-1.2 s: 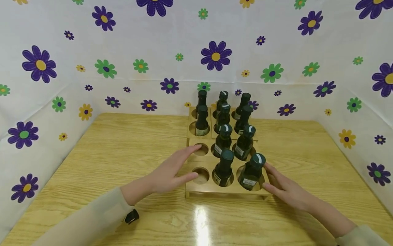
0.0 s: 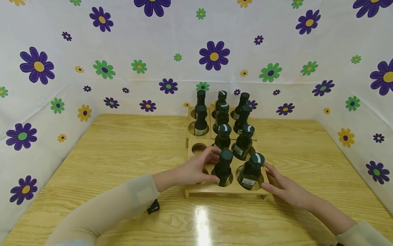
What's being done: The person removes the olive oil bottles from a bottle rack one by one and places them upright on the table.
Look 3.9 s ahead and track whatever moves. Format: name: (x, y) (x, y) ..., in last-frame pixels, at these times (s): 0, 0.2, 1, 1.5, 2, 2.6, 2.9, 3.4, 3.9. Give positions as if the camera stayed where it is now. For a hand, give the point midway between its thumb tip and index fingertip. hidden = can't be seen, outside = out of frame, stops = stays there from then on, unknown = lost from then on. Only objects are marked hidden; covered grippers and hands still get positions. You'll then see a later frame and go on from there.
dark green olive oil bottle with plain cap: (223, 168) (223, 168) (222, 168) (215, 158) (191, 145) (160, 133) (154, 129) (152, 124) (153, 120)
left hand: (221, 164) (222, 165) (223, 167) (215, 155) (191, 142) (162, 131) (157, 127) (155, 123) (155, 120)

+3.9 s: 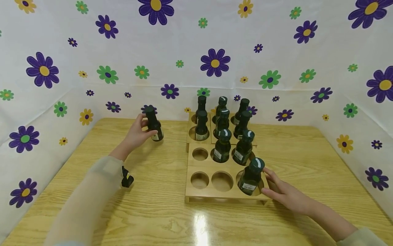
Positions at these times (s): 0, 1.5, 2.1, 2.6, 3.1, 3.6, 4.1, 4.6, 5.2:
dark green olive oil bottle with plain cap: (154, 124) (133, 125) stops
left hand: (156, 124) (135, 123) (131, 123) (126, 127) (153, 139) (196, 147) (226, 158) (239, 168) (248, 174)

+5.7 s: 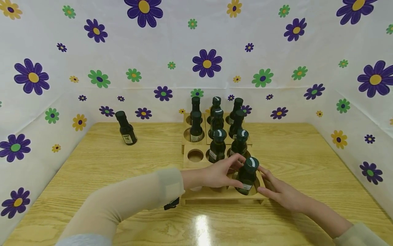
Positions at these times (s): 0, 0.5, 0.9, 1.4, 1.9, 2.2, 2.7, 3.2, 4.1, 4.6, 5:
olive oil bottle with white-striped cap: (247, 176) (246, 177) (245, 174) (240, 164) (212, 148) (197, 143) (175, 136) (159, 131) (149, 127) stops
left hand: (246, 173) (244, 173) (244, 169) (239, 161) (211, 147) (196, 142) (175, 135) (160, 129) (149, 124) stops

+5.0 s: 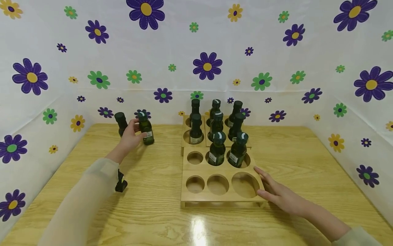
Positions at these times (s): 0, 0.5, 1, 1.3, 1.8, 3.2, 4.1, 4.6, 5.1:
left hand: (146, 126) (146, 126) (143, 131) (146, 133) (173, 137) (217, 145) (218, 147) stops

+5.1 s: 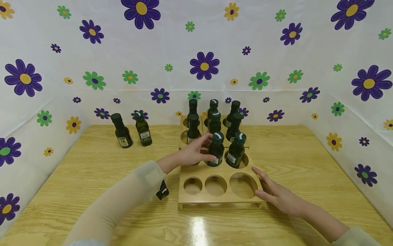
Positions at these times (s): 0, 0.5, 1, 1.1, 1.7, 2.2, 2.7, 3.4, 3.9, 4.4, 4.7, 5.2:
olive oil bottle with white-striped cap: (216, 149) (211, 147) (199, 135) (195, 132) (170, 127) (161, 126) stops
left hand: (216, 148) (212, 143) (200, 132) (196, 129) (171, 126) (163, 125) (163, 124) (164, 125) (164, 125) (165, 133) (192, 137) (221, 145)

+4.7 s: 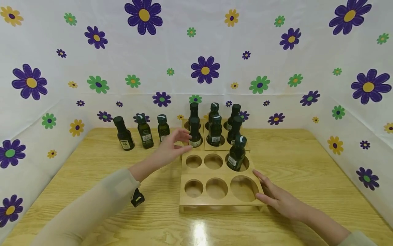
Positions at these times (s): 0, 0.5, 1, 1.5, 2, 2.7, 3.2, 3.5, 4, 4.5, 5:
olive oil bottle with white-striped cap: (236, 153) (236, 153) (236, 153) (237, 153) (236, 153) (236, 146) (219, 140) (203, 132) (178, 132) (149, 135) (122, 136)
left hand: (193, 140) (222, 148) (233, 150) (236, 149) (237, 151) (235, 142) (216, 134) (203, 127) (174, 126) (151, 133) (125, 134)

